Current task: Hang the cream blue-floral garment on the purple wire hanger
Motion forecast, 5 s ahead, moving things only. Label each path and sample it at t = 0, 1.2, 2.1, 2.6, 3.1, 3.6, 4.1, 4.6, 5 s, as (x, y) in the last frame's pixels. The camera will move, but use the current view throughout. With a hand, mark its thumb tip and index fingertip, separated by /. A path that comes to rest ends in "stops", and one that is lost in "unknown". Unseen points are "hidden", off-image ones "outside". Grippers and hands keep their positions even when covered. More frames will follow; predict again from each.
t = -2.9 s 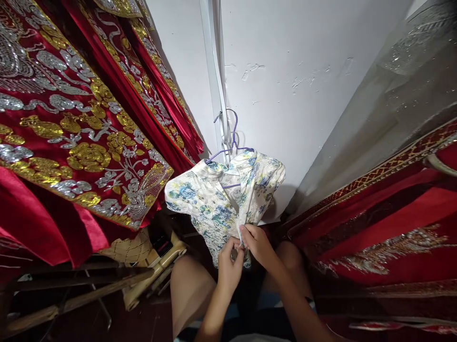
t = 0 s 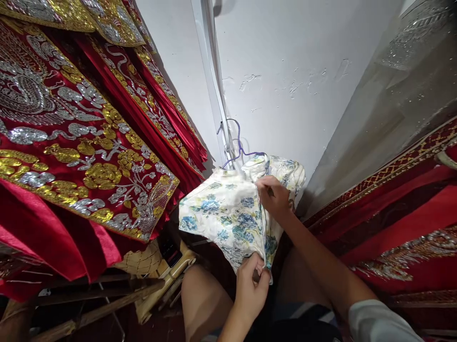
cream blue-floral garment: (239, 211) (243, 210) (242, 211) (242, 198) (259, 226) (255, 256) (234, 236) (237, 226) (253, 215)
purple wire hanger: (240, 155) (240, 155) (240, 155) (240, 155) (240, 155) (240, 155) (240, 155) (252, 169) (247, 161)
left hand: (262, 271)/(261, 275) (249, 186)/(250, 188) (227, 179)/(228, 181) (181, 189)/(185, 191) (241, 212)/(243, 212) (248, 232)/(249, 220) (203, 248)/(204, 247) (204, 193)/(208, 193) (202, 179)/(208, 177)
right hand: (258, 184)/(257, 187) (248, 192)/(249, 196) (234, 194)/(241, 201) (247, 221)/(251, 228) (269, 240)/(275, 246) (255, 247)/(255, 245) (244, 192)/(241, 194) (269, 198)/(277, 204) (298, 182)/(294, 171)

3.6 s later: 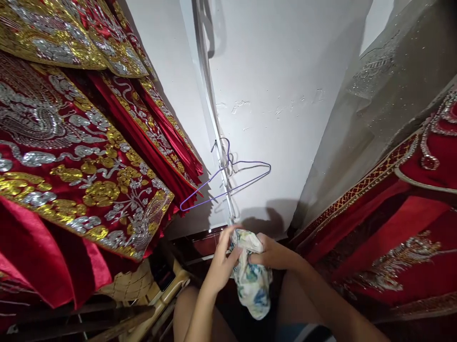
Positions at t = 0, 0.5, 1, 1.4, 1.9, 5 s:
cream blue-floral garment: (250, 272) (229, 251) (232, 240) (247, 229) (247, 230) (213, 234)
purple wire hanger: (227, 177) (227, 177) (244, 184) (241, 177) (230, 175) (220, 178)
left hand: (243, 246)/(243, 234) (198, 266)/(199, 264) (200, 207)/(203, 207) (198, 193)/(203, 191) (201, 199)/(199, 193) unknown
right hand: (250, 262)/(250, 260) (239, 206)/(236, 208) (263, 210)/(270, 217) (289, 195)/(284, 184) (250, 201)/(242, 207) (241, 253)/(243, 262)

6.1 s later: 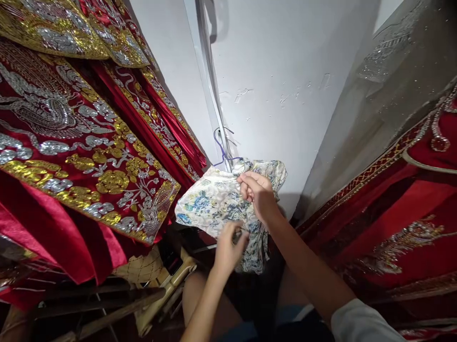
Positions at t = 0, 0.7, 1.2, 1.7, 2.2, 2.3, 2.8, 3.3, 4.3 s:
cream blue-floral garment: (227, 207) (235, 199) (235, 205) (233, 202) (232, 210) (237, 211) (242, 257) (236, 245) (239, 224)
purple wire hanger: (224, 160) (224, 160) (224, 160) (224, 160) (224, 160) (224, 160) (224, 160) (224, 160) (238, 171)
left hand: (245, 233)/(244, 228) (184, 178)/(184, 177) (187, 211)/(188, 211) (204, 222)/(205, 220) (203, 226)/(205, 230) (211, 230)/(212, 234) (233, 226)/(234, 227) (227, 246)/(227, 255) (200, 189)/(200, 181)
right hand: (241, 174)/(239, 182) (241, 202)/(248, 210) (244, 204)/(242, 206) (238, 213)/(243, 193) (233, 235)/(229, 218) (232, 237)/(228, 223) (232, 246)/(228, 237) (248, 195)/(240, 187) (268, 194)/(264, 179)

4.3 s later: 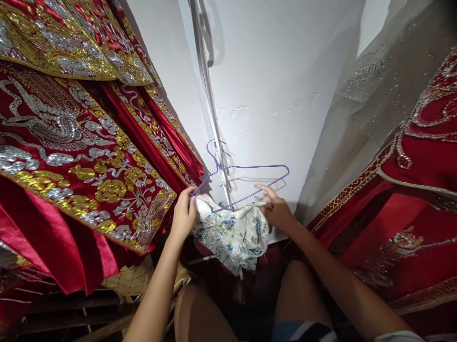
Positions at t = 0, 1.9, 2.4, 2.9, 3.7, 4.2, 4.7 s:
cream blue-floral garment: (232, 234) (221, 268) (220, 261) (224, 230) (218, 229) (222, 217) (236, 208)
purple wire hanger: (230, 182) (184, 230) (219, 231) (220, 179) (227, 178) stops
right hand: (261, 204)/(257, 189) (257, 302)/(221, 259) (288, 213)/(284, 223) (276, 184)/(270, 190) (233, 249)/(243, 260) (236, 247)/(239, 265) (226, 238)/(225, 253)

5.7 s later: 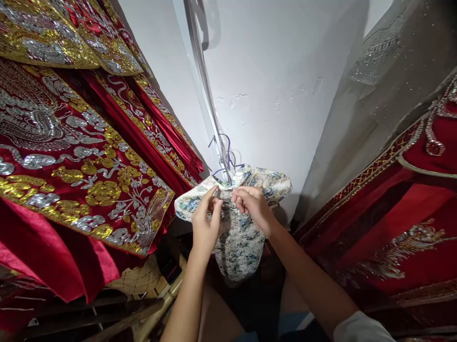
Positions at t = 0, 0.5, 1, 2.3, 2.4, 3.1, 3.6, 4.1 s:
cream blue-floral garment: (236, 219) (235, 210) (245, 207) (250, 219) (257, 226) (257, 280) (237, 242) (235, 234)
purple wire hanger: (228, 168) (228, 168) (228, 168) (228, 168) (228, 168) (228, 168) (228, 168) (246, 178)
left hand: (222, 204)/(222, 196) (208, 186)/(211, 188) unknown
right hand: (234, 190)/(233, 202) (232, 203)/(234, 214) (243, 237)/(249, 251) (249, 255)/(254, 268) (251, 253)/(257, 264) (256, 271)/(258, 264) (239, 195)/(235, 197) (264, 200)/(275, 204)

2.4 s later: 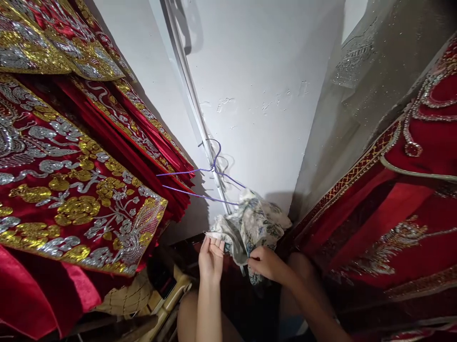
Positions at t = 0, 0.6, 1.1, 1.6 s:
cream blue-floral garment: (251, 231) (253, 290) (232, 250) (229, 243)
purple wire hanger: (208, 183) (208, 183) (208, 183) (237, 184)
left hand: (212, 232)/(214, 231) (239, 263)/(245, 259) (202, 263)/(200, 282) (186, 215)/(192, 209)
right hand: (247, 260)/(253, 271) (251, 282)/(253, 274) (232, 201)/(228, 203) (257, 204)/(268, 208)

